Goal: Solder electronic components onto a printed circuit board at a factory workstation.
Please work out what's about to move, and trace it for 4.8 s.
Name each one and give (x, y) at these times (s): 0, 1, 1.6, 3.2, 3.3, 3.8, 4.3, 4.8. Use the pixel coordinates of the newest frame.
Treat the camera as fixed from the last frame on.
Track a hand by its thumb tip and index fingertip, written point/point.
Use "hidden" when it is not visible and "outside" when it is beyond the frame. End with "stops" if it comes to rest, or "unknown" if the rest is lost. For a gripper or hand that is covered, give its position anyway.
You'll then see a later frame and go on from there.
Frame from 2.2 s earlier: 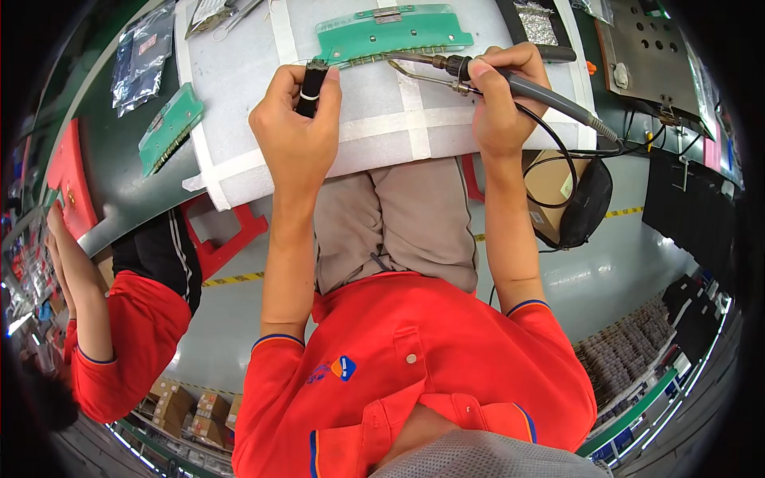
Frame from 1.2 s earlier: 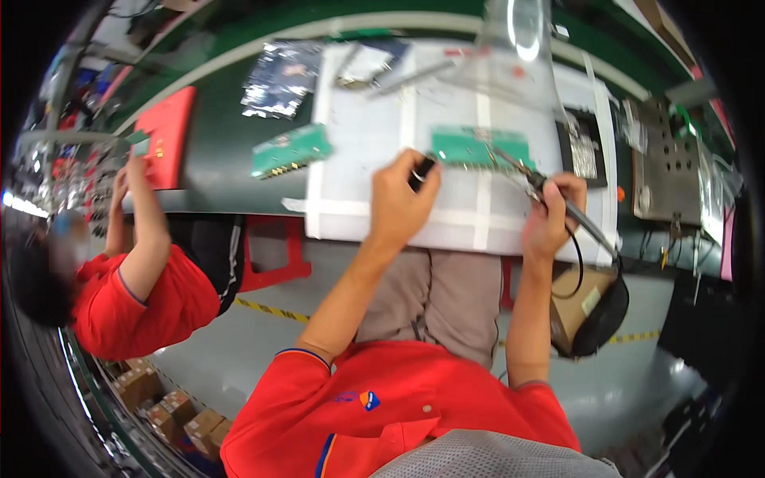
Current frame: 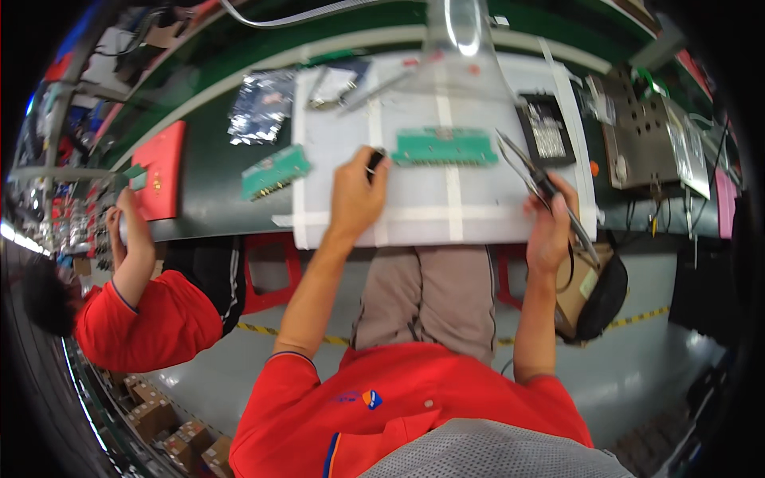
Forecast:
soldering iron with solder feed tube: (551, 194) (478, 172) (486, 165) (506, 181) (505, 180) (507, 180) (504, 180) (503, 175)
bundle of black wires: (374, 163) (426, 191) (408, 184) (400, 170) (400, 169) (397, 168) (399, 168) (380, 172)
left hand: (386, 160)/(378, 161) (438, 195)/(437, 186) (427, 181)/(419, 184) (415, 168)/(406, 173) (414, 168)/(405, 173) (415, 166)/(404, 171) (417, 167)/(404, 171) (401, 168)/(391, 175)
right hand: (560, 199)/(551, 172) (452, 184)/(469, 148) (450, 177)/(470, 142) (494, 177)/(506, 172) (493, 176)/(504, 171) (496, 176)/(507, 172) (492, 174)/(503, 171) (491, 174)/(496, 161)

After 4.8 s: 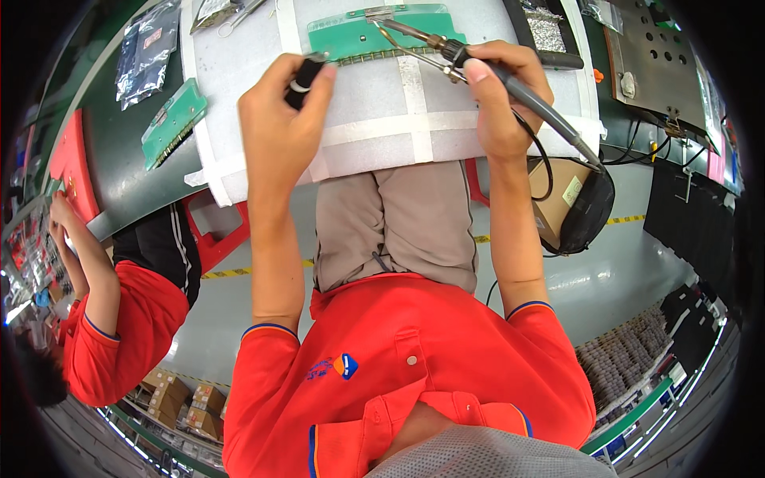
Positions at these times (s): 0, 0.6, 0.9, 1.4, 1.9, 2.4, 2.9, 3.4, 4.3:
soldering iron with solder feed tube: (493, 71) (466, 59) (468, 58) (486, 59) (513, 85) (502, 77) (508, 79) (493, 54) (518, 76)
bundle of black wires: (304, 81) (383, 91) (383, 92) (372, 90) (340, 75) (344, 69) (344, 69) (315, 93) (331, 84)
left hand: (334, 70)/(321, 81) (415, 87)/(402, 90) (414, 88)/(402, 92) (403, 86)/(392, 87) (362, 68)/(349, 75) (367, 63)/(352, 69) (367, 62)/(353, 67) (344, 76)/(334, 85) (355, 73)/(342, 81)
right hand: (475, 68)/(482, 52) (431, 81)/(442, 32) (432, 81)/(442, 31) (444, 82)/(469, 34) (499, 74)/(514, 73) (485, 68)/(502, 70) (496, 71)/(510, 70) (453, 67)/(469, 27) (502, 62)/(510, 57)

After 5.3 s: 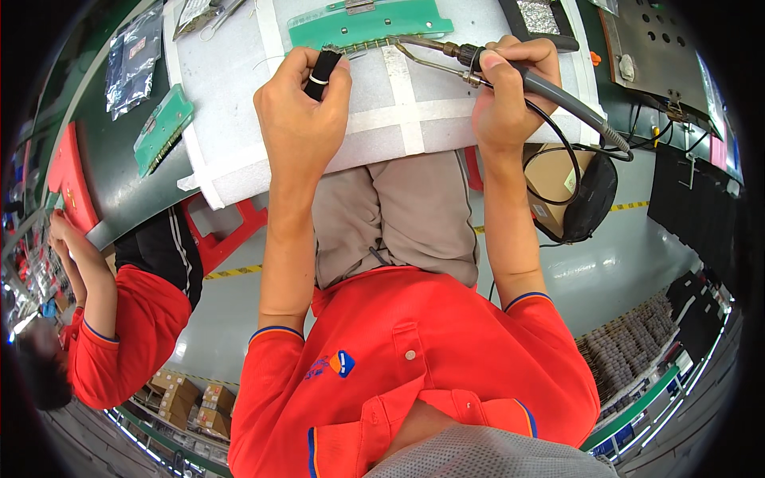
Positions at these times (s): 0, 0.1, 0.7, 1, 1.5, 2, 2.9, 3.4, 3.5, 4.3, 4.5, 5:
soldering iron with solder feed tube: (506, 68) (505, 66) (501, 43) (499, 43) (473, 36) (470, 40) (509, 72) (504, 70) (513, 70) (512, 63) (516, 79) (509, 76)
bundle of black wires: (322, 73) (321, 73) (305, 76) (282, 93) (368, 78) (356, 75) (345, 56) (345, 56) (345, 56) (293, 93) (332, 66) (332, 66)
left hand: (342, 65)/(331, 75) (342, 65)/(331, 75) (332, 63)/(322, 74) (311, 75)/(304, 80) (399, 68)/(388, 72) (385, 63)/(377, 63) (366, 47)/(355, 54) (366, 47)/(355, 52) (366, 47)/(354, 53) (334, 59)/(320, 67) (357, 52)/(342, 58) (356, 56)/(342, 65)
right hand: (489, 54)/(503, 58) (490, 53)/(504, 56) (483, 31)/(496, 24) (478, 36)/(482, 21) (428, 67)/(456, 17) (427, 63)/(447, 10) (495, 62)/(509, 62) (490, 59)/(505, 59) (495, 59)/(511, 57) (494, 50)/(511, 48) (502, 67)/(518, 61) (498, 69)/(513, 66)

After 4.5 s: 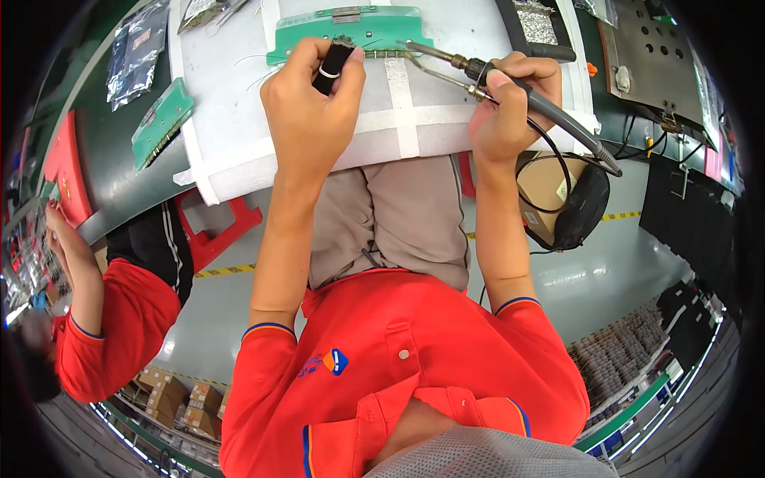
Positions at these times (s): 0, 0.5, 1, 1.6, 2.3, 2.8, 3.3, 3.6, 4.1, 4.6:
soldering iron with solder feed tube: (512, 86) (504, 83) (504, 82) (503, 80) (493, 76) (500, 79) (515, 86) (508, 84) stops
bundle of black wires: (331, 67) (330, 68) (322, 68) (329, 69) (331, 69) (325, 69) (274, 75) (337, 68) stops
left hand: (356, 55)/(341, 60) (355, 59)/(341, 67) (348, 57)/(332, 70) (355, 60)/(341, 69) (357, 59)/(341, 68) (351, 57)/(335, 66) (310, 51)/(302, 58) (365, 62)/(351, 66) stops
right hand: (498, 74)/(514, 69) (495, 76)/(509, 73) (497, 74)/(512, 72) (493, 72)/(507, 69) (482, 68)/(498, 62) (489, 71)/(503, 68) (506, 79)/(520, 77) (500, 76)/(516, 74) stops

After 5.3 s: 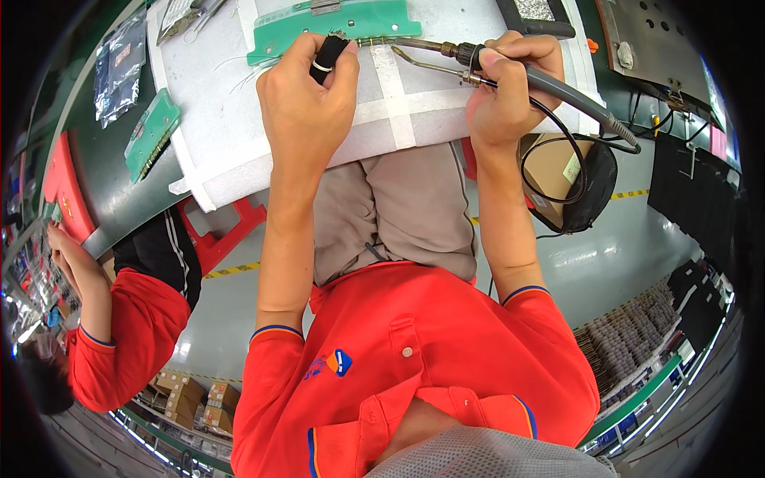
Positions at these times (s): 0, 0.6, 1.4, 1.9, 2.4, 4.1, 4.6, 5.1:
soldering iron with solder feed tube: (504, 66) (504, 65) (509, 63) (517, 59) (530, 58) (559, 77) (534, 73) (423, 35)
bundle of black wires: (326, 60) (328, 58) (333, 58) (191, 82) (263, 35) (276, 42) (300, 74) (307, 91)
green circuit board clamp fixture: (332, 23) (332, 23) (332, 23) (332, 23) (330, 28) (70, 163) stops
green circuit board clamp fixture: (152, 134) (152, 134) (152, 134) (152, 134) (152, 134) (317, 32) (325, 32) (325, 32)
left hand: (352, 49)/(338, 59) (353, 49)/(339, 57) (347, 48)/(334, 54) (227, 52)/(222, 70) (299, 46)/(296, 0) (304, 71)/(277, 25) (321, 77)/(328, 75) (331, 82)/(323, 86)
right hand: (495, 57)/(511, 56) (495, 54)/(511, 55) (499, 53)/(514, 52) (508, 48)/(523, 48) (520, 46)/(534, 49) (552, 58)/(558, 52) (557, 86)/(530, 41) (371, 68)/(395, 8)

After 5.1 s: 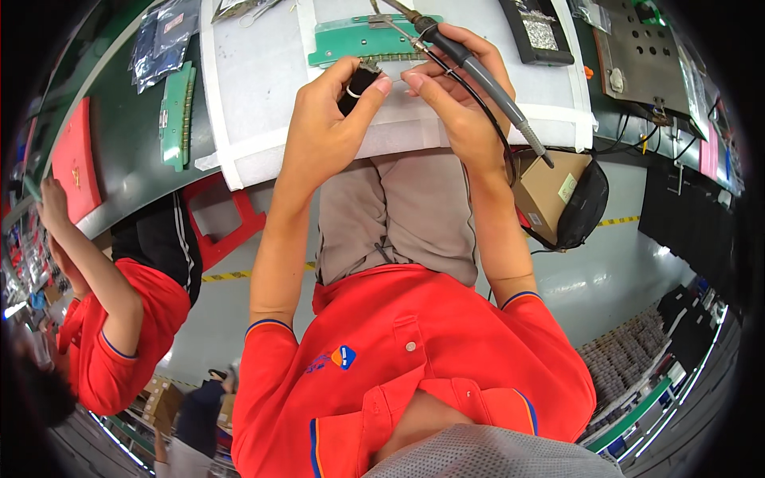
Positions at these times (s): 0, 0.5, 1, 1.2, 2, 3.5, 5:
soldering iron with solder feed tube: (460, 55) (467, 80) (455, 81) (451, 78) (456, 76) (442, 54) (462, 81)
bundle of black wires: (357, 87) (287, 76) (292, 76) (291, 77) (287, 71) (336, 87) (303, 73)
left hand: (381, 82)/(370, 86) (317, 70)/(308, 74) (318, 72)/(308, 79) (317, 68)/(305, 82) (306, 61)/(299, 75) (363, 80)/(357, 81) (327, 70)/(319, 72)
right hand: (416, 76)/(441, 30) (449, 71)/(465, 61) (430, 74)/(447, 63) (425, 73)/(444, 62) (434, 71)/(451, 61) (407, 75)/(424, 33) (438, 71)/(455, 64)

